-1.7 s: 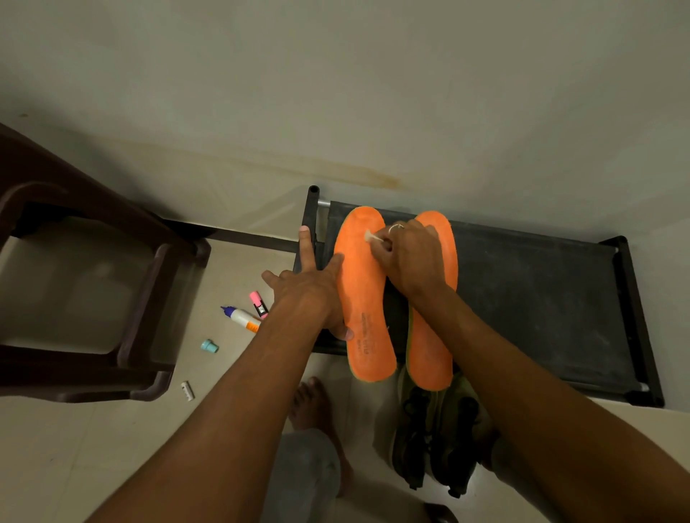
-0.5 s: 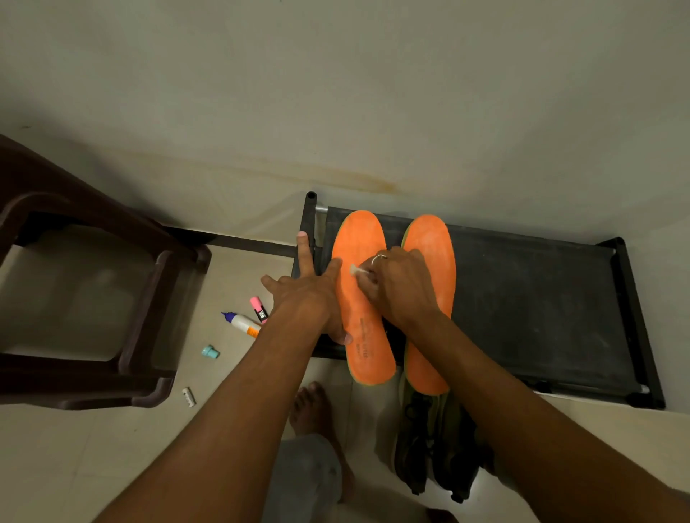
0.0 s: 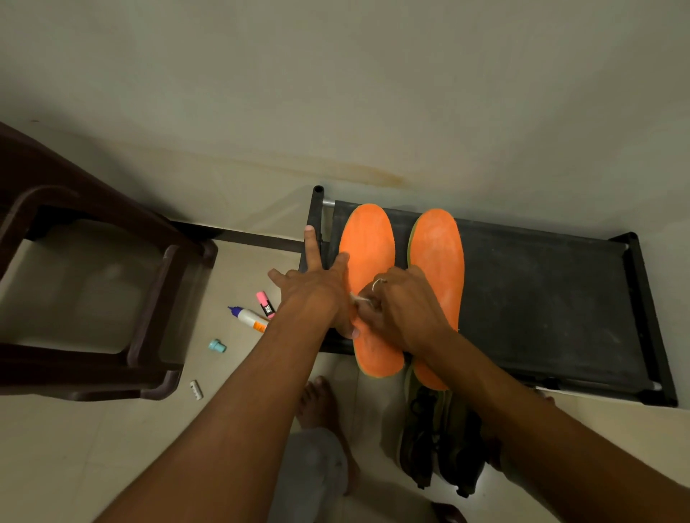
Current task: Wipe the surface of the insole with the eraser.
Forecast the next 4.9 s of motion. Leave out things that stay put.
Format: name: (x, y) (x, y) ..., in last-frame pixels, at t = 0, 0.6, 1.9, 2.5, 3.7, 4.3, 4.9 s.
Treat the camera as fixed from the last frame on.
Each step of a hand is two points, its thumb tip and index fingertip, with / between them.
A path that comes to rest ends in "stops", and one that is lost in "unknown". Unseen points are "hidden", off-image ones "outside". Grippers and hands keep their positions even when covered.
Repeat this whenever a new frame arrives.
small white eraser: (360, 300) (357, 307) (365, 261) (356, 248) (357, 258) (362, 284) (361, 281)
right hand: (364, 290)/(373, 304) (356, 292)/(362, 302) (367, 258)/(375, 271) (360, 242)/(375, 261) (361, 250)/(368, 261) (363, 277)/(375, 287) (366, 279)/(367, 273)

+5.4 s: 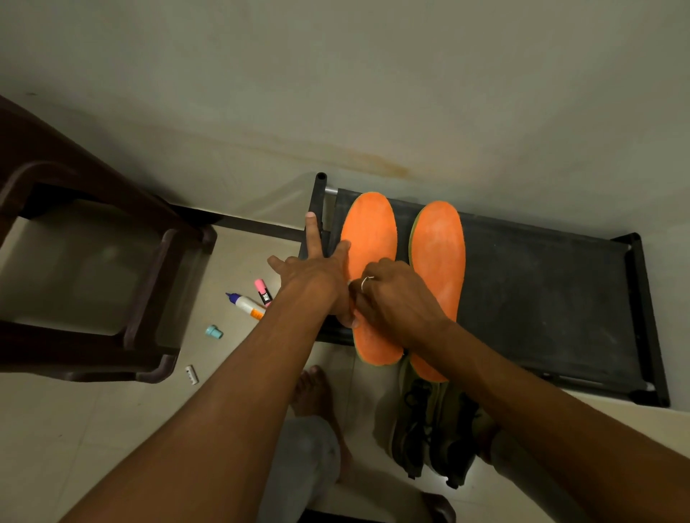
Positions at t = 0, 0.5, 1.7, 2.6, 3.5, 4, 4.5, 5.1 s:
small white eraser: (369, 261) (378, 251) hidden (356, 303) (356, 315) (367, 297) (354, 317) (358, 315)
right hand: (359, 290)/(367, 292) (383, 251)/(393, 266) (358, 283)/(363, 292) (364, 299)/(363, 299) (365, 315)/(360, 319) (367, 296)/(372, 304) (363, 316)/(358, 320) (364, 313)/(359, 315)

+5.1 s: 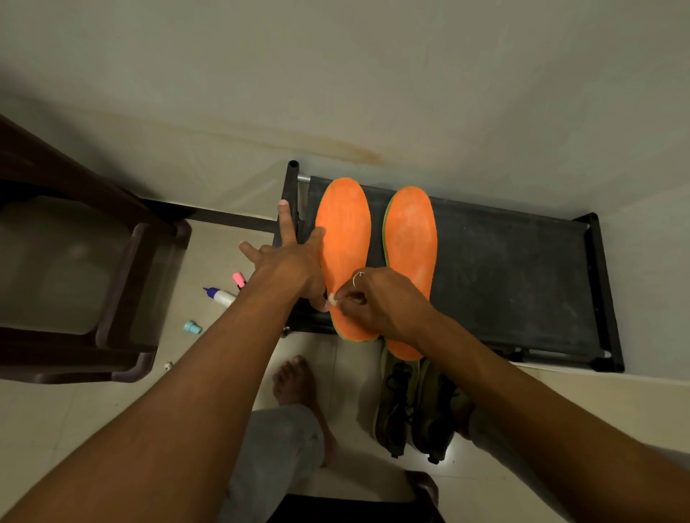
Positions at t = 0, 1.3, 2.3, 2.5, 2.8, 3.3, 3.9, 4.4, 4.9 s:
small white eraser: (333, 300) (346, 318) (345, 322) (349, 318) (343, 328) (355, 296) (350, 295) (350, 270) (345, 292)
left hand: (319, 313)/(318, 227) (335, 292)/(318, 224) (334, 290)/(317, 221) (336, 290)/(318, 222) (335, 290)/(319, 222) (335, 289)/(318, 221) (334, 290)/(318, 222) (340, 292)/(318, 222) (336, 300)/(318, 222)
right hand: (339, 297)/(334, 300) (356, 313)/(342, 309) (356, 311)/(347, 310) (355, 319)/(345, 316) (354, 324)/(343, 324) (362, 299)/(357, 298) (357, 290)/(356, 290) (355, 267)/(362, 272) (355, 281)/(357, 289)

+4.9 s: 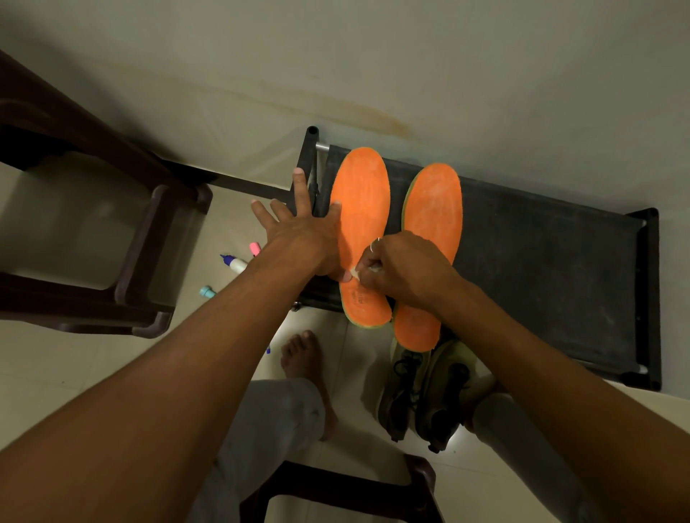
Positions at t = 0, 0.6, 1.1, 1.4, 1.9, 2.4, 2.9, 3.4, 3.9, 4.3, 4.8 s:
small white eraser: (355, 274) (354, 299) (358, 318) (357, 314) (360, 289) (364, 306) (356, 304) (361, 309) (354, 302) (355, 298) (364, 295)
right hand: (367, 263)/(369, 271) (361, 294)/(359, 301) (366, 313)/(351, 309) (368, 307)/(353, 303) (366, 292)/(356, 286) (371, 301)/(362, 296) (365, 305)/(352, 302) (369, 312)/(360, 309) (361, 304)/(354, 303) (360, 298)/(354, 298) (366, 299)/(366, 300)

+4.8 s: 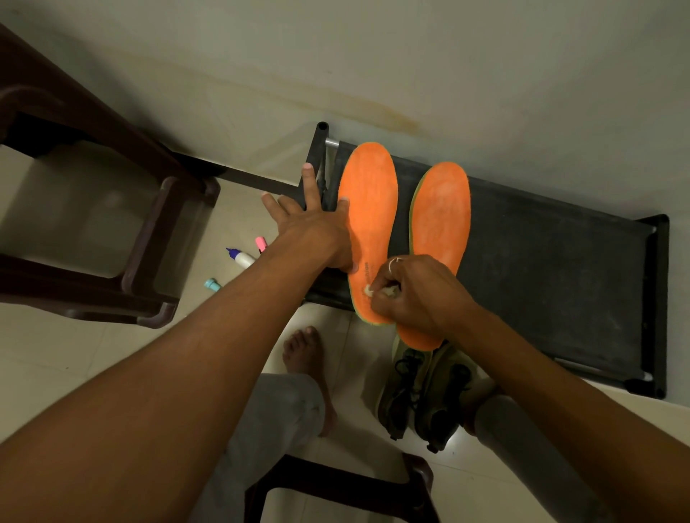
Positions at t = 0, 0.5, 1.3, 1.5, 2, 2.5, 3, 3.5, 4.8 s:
small white eraser: (370, 291) (369, 271) (361, 278) (368, 287) (367, 270) (363, 279) (381, 265) (362, 288) (377, 293)
right hand: (372, 295)/(371, 296) (377, 275)/(374, 276) (368, 281)/(370, 296) (374, 287)/(377, 296) (369, 281)/(374, 289) (369, 281)/(366, 290) (384, 267)/(392, 278) (365, 291)/(368, 302) (382, 302)/(373, 301)

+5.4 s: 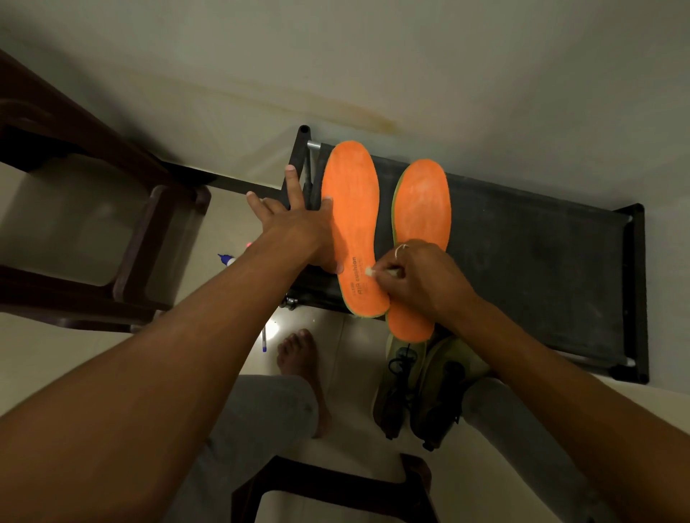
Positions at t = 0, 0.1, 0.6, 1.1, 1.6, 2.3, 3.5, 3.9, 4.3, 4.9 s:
small white eraser: (371, 272) (368, 282) (361, 291) (353, 295) (355, 273) (334, 220) (359, 265) (358, 244) (343, 191) (347, 164)
right hand: (374, 275)/(375, 281) (371, 283)/(375, 291) (366, 289)/(372, 296) (359, 297)/(362, 305) (361, 276)/(372, 289) (337, 220)/(340, 224) (365, 265)/(365, 272) (360, 242)/(368, 249) (351, 193)/(355, 197) (353, 165)/(360, 168)

